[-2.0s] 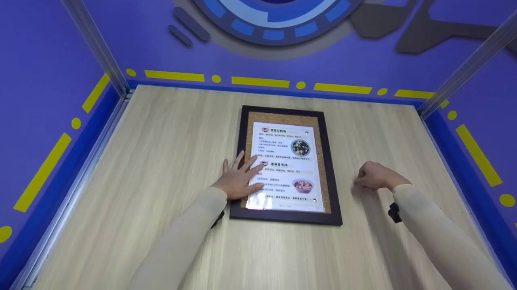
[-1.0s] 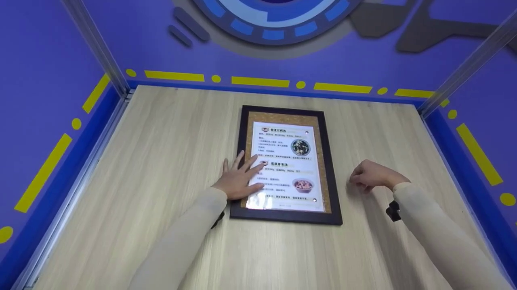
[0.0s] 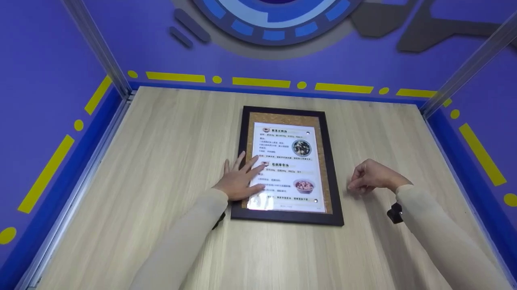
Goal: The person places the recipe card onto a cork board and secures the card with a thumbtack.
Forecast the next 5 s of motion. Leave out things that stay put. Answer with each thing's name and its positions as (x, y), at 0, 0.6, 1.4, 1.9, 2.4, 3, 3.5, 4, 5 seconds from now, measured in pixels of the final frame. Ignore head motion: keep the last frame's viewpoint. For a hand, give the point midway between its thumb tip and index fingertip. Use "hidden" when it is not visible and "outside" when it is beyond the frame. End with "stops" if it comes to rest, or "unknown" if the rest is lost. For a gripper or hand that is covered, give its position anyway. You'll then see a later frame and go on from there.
silver thumbtack: hidden hidden (350, 177) (347, 175) (340, 173) (331, 173) (317, 173) (298, 175) (260, 200)
right hand: (354, 190) (354, 184) (355, 181) (352, 178) (345, 178) (335, 176) (320, 177) (301, 180) (263, 202)

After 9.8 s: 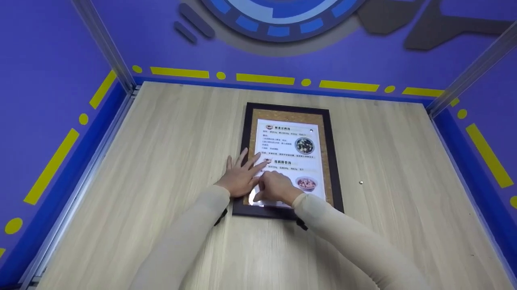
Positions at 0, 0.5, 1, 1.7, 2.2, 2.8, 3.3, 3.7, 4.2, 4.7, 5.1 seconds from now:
right hand: (261, 200) (261, 201) (260, 201) (273, 184) (305, 170) (350, 166) (359, 183) (363, 184) (360, 183) (359, 181) (356, 180)

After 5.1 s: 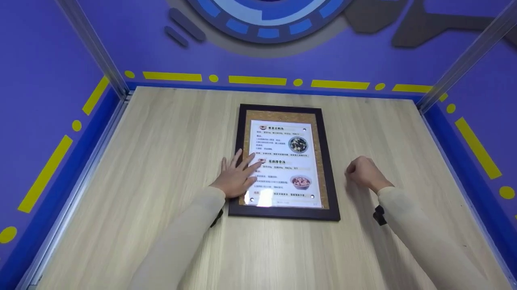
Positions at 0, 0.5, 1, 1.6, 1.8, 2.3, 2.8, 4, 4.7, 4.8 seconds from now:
silver thumbtack: hidden (345, 168) (342, 166) (331, 156) (322, 153) (304, 144) (286, 135) (267, 124) (260, 125) (260, 125)
right hand: (350, 176) (350, 172) (347, 170) (336, 161) (327, 156) (308, 149) (290, 139) (271, 129) (264, 129) (264, 129)

